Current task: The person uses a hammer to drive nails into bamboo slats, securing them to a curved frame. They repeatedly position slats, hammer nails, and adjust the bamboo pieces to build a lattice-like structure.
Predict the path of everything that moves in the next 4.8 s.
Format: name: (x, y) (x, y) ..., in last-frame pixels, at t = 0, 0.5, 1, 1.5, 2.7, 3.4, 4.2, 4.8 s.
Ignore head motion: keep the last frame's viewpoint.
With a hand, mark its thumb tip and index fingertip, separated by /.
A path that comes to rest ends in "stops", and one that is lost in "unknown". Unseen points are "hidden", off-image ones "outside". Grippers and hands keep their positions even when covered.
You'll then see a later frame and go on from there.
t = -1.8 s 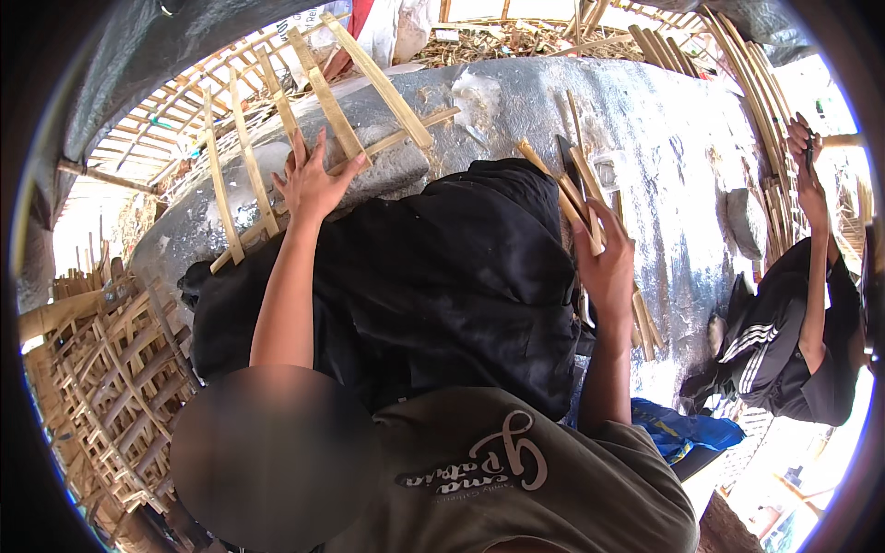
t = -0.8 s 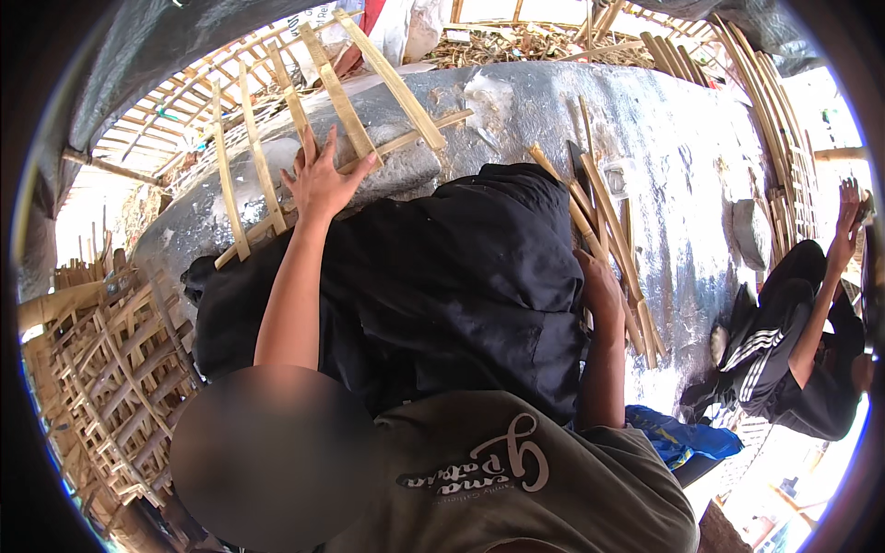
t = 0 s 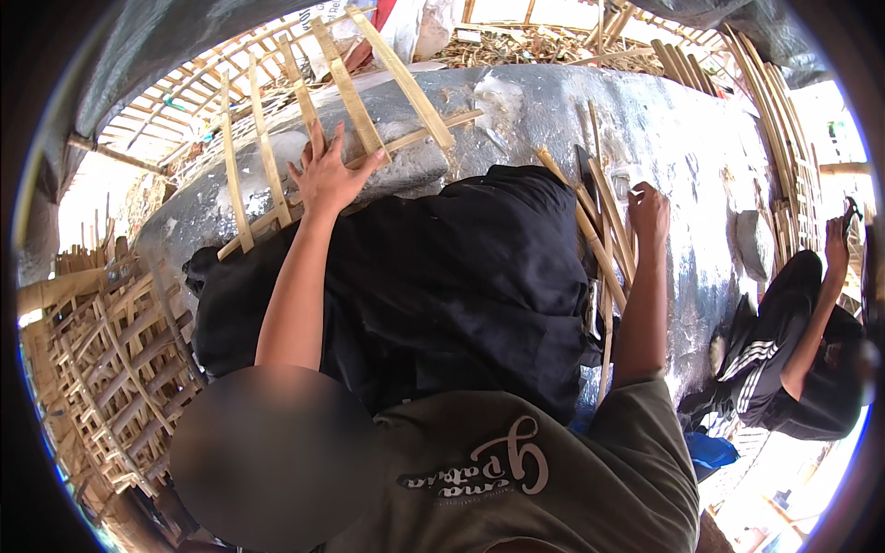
right hand: (629, 194)/(635, 190) (617, 187)/(619, 182) (618, 182)/(617, 179) (615, 181)/(612, 182) (625, 178)/(626, 176) (623, 182)/(626, 175) (632, 185)/(639, 170) (612, 144)/(613, 135)

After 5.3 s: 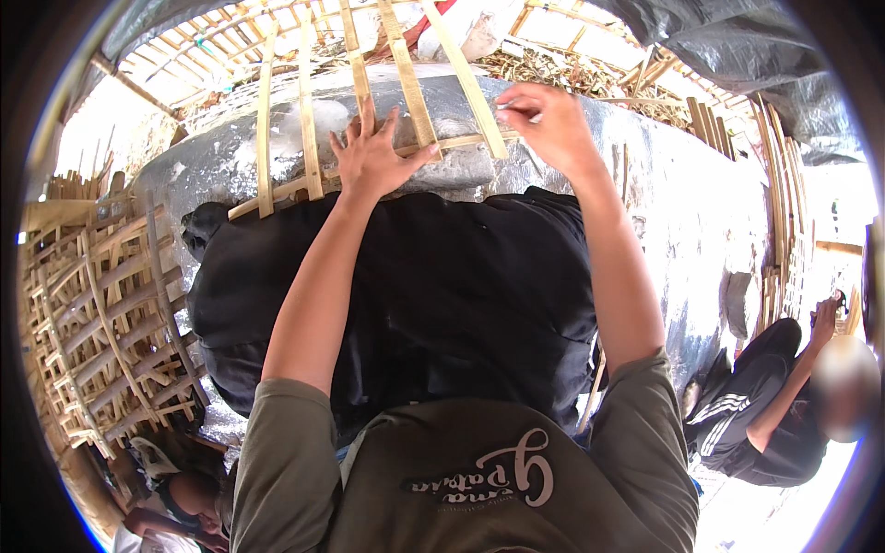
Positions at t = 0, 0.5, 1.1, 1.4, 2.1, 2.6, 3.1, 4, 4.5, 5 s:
small metal nail: (501, 106) (448, 129) (434, 139) stops
left hand: (437, 155)/(390, 110) (448, 160)/(398, 109) (444, 163)/(397, 110) (444, 162)/(398, 110) (443, 157)/(400, 111) (446, 157)/(400, 111) (447, 154)/(400, 109) (442, 156)/(439, 109) (437, 147)/(433, 124) (437, 141)/(434, 132)
right hand: (501, 114)/(501, 103) (448, 134)/(453, 125) (435, 136)/(443, 133) (436, 139)/(445, 137) (440, 138)/(451, 137) (444, 138)/(453, 139) (442, 135)/(451, 137) (443, 136)/(447, 136) (446, 140)/(446, 133) (468, 144)/(443, 132)

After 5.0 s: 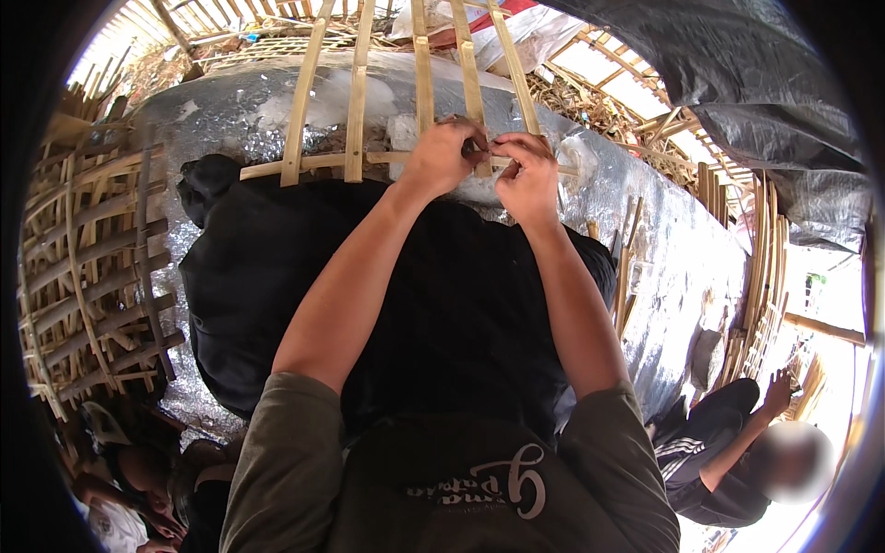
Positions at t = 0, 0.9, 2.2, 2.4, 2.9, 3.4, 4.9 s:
right hand: (514, 167)/(494, 149) (476, 180)/(517, 127) stops

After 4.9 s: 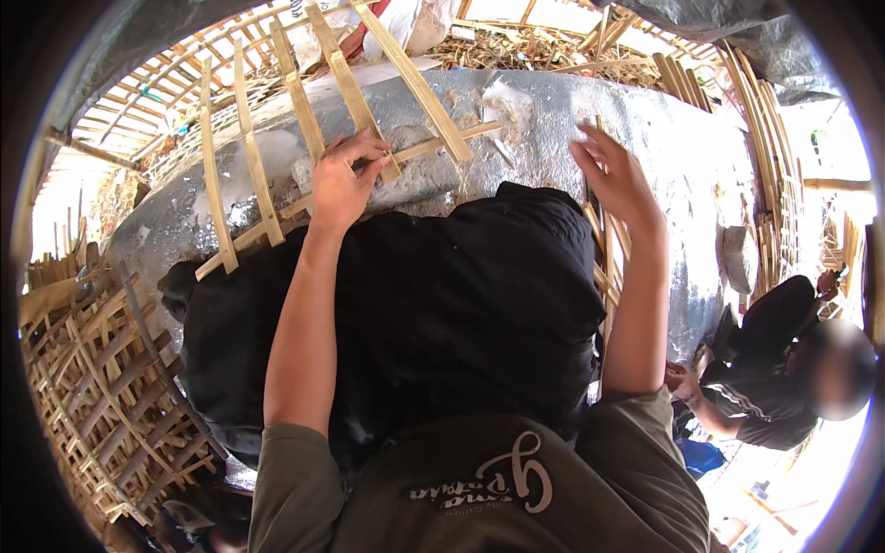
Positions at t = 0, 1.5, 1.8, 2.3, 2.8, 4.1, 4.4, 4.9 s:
hammer with wooden handle: hidden hidden hidden (663, 190) (549, 116) (441, 140) (438, 148) (439, 141)
right hand: (568, 146)/(577, 127) (570, 282)/(575, 275) (593, 261)/(601, 259) (635, 230)/(635, 226) (570, 181)/(574, 179) (491, 168)/(497, 156) (485, 174)/(493, 163) (485, 171)/(490, 157)

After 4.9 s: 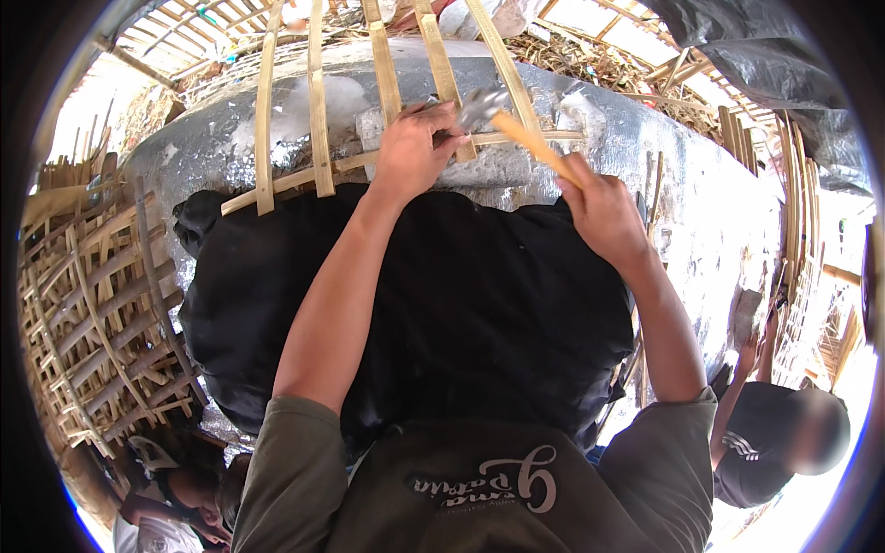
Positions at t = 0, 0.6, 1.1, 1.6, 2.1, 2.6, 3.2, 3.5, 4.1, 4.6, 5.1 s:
hammer with wooden handle: (523, 135) (520, 140) (514, 140) (522, 126) (533, 112) (508, 66) (516, 88) stops
left hand: (462, 139)/(454, 133) (460, 139)/(454, 135) (460, 138)/(453, 136) (463, 138)/(458, 139) (463, 137)/(456, 139) (464, 140)/(462, 125) (472, 152)/(465, 113) (477, 156)/(469, 122) (477, 155)/(466, 113) (479, 156)/(458, 95) (480, 158)/(458, 98)
right hand: (561, 179)/(568, 167) (561, 183)/(570, 172) (561, 179)/(573, 173) (566, 173)/(579, 173) (570, 170)/(582, 171) (502, 131)/(543, 100) (508, 143)/(547, 114) (508, 141)/(549, 122) stops

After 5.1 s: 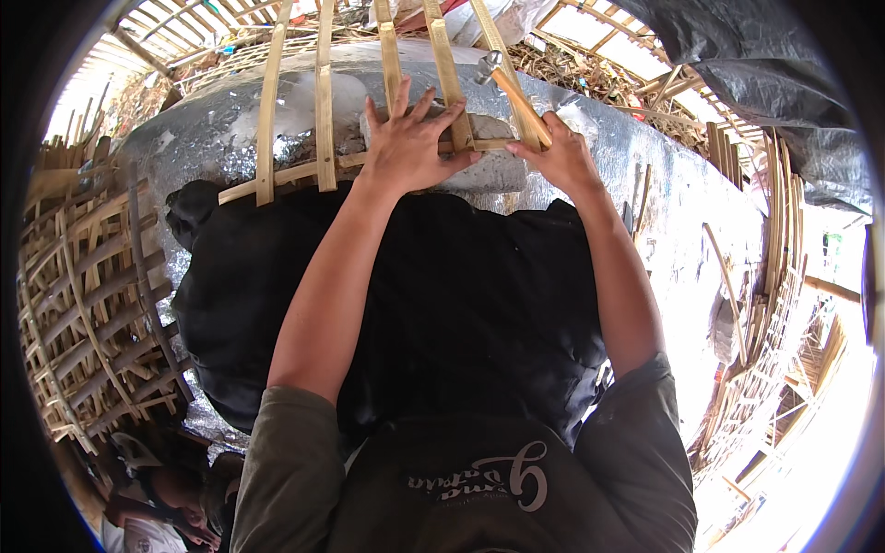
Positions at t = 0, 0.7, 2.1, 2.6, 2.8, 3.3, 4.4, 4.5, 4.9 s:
hammer with wooden handle: (513, 97) (552, 83) (539, 122) (517, 140) (542, 96) (523, 116) (517, 126) (510, 138) (520, 135)
right hand: (505, 150)/(538, 131) (571, 128)/(571, 123) (560, 169)/(567, 158) (561, 169)/(570, 160) (566, 156)/(570, 143) (557, 168)/(565, 160) (553, 176)/(562, 168) stops

